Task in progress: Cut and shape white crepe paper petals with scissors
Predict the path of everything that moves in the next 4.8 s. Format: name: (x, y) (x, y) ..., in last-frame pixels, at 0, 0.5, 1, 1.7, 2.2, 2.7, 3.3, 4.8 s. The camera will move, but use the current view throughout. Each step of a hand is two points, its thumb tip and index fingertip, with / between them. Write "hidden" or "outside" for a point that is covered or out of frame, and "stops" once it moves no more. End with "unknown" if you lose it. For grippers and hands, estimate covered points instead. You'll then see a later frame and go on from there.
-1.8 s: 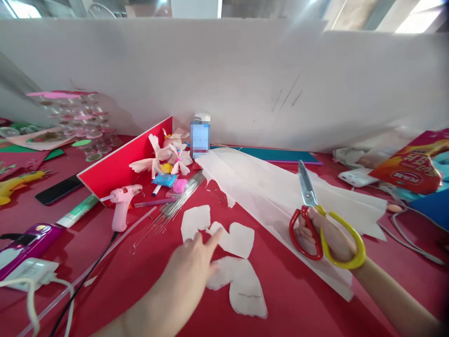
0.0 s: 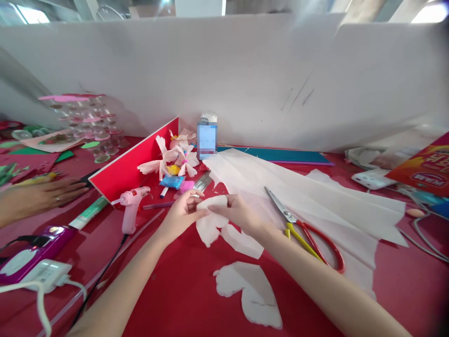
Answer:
white crepe paper petal: (212, 217) (208, 202) (203, 203) (201, 202) (202, 199) (201, 199) (200, 199) (212, 223)
left hand: (209, 209)/(202, 199) (200, 209)/(207, 205) (204, 209)/(210, 217) (205, 209)/(213, 214) (205, 211)/(211, 216) (205, 213)/(210, 220) (205, 213)/(210, 219) (187, 218)/(212, 222)
right hand: (210, 206)/(213, 209) (219, 216)/(207, 207) (208, 225)/(207, 206) (209, 221)/(206, 208) (210, 222)/(204, 211) (211, 221)/(204, 209) (210, 222)/(204, 211) (241, 199)/(231, 203)

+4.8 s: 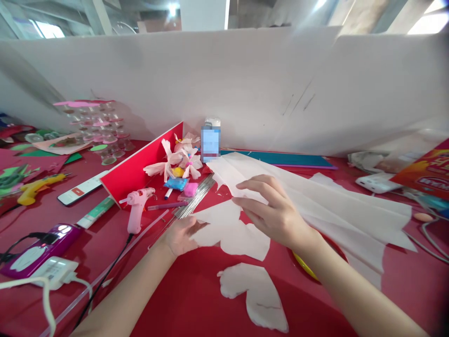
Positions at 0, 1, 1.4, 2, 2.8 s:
scissors with red and yellow handles: (303, 257) (303, 257) (303, 257) (303, 257) (300, 228)
white crepe paper petal: (217, 223) (226, 224) (232, 240) (234, 241) (225, 239)
left hand: (193, 217)/(217, 222) (227, 225)/(225, 229) (235, 238)/(242, 235) (230, 241)/(227, 212) (229, 235)/(233, 228)
right hand: (246, 199)/(236, 203) (239, 214)/(241, 240) (240, 240)/(234, 243) (241, 239)/(237, 239) (307, 234)/(308, 234)

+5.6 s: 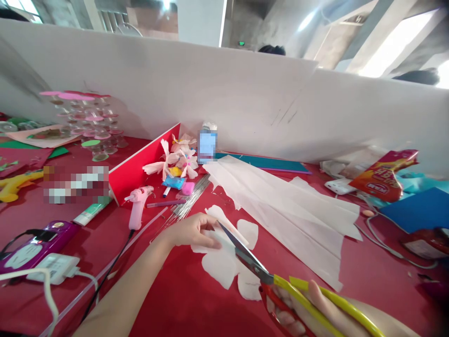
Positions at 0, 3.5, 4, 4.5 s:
scissors with red and yellow handles: (270, 279) hidden (289, 214) (286, 211)
white crepe paper petal: (219, 243) (216, 250) (224, 209) (210, 218)
white crepe paper petal: hidden hidden (216, 238) (209, 257)
left hand: (221, 251)/(230, 238) (224, 248)/(226, 243) (219, 227)/(222, 200) (208, 242)/(208, 217)

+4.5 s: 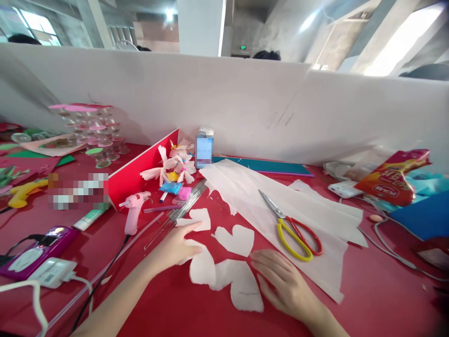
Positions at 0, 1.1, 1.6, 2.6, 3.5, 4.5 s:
white crepe paper petal: (196, 221) (196, 221) (193, 229) (183, 246) (177, 258) (177, 258)
white crepe paper petal: (201, 264) (193, 273) (197, 276) (212, 274) (207, 283) (207, 283)
small heart-shaped white paper petal: (236, 241) (236, 241) (233, 236) (219, 229) (218, 230) hidden
white paper petal with pencil mark: (239, 283) (234, 281) (229, 276) (243, 240) (238, 242) (244, 247)
white crepe paper butterfly: (161, 167) (161, 167) (161, 167) (161, 167) (166, 147) (203, 240)
left hand: (200, 249)/(202, 222) (179, 279)/(186, 249) (199, 255)/(200, 231) (204, 262)/(191, 242) (161, 158)/(157, 160) (202, 238)/(203, 238)
right hand: (264, 271)/(251, 263) (249, 303)/(233, 271) (219, 262)/(223, 234) (227, 259)/(215, 235) (249, 231)/(243, 226) (243, 233)/(240, 241)

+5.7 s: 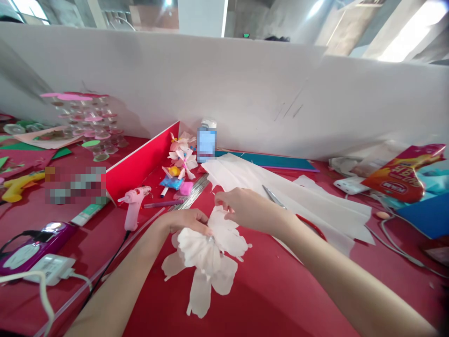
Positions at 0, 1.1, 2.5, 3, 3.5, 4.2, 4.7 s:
white paper petal with pencil mark: (230, 234) (233, 237) (283, 237) (266, 234) (267, 239) stops
white crepe paper butterfly: hidden (210, 240) (212, 240) (212, 240) (208, 229) (190, 182) (157, 125)
right hand: (230, 213)/(222, 211) (247, 247)/(239, 236) (270, 220)/(272, 223) (269, 218)/(272, 220) (266, 220)/(271, 222) (268, 220)/(272, 221) (266, 219)/(267, 221)

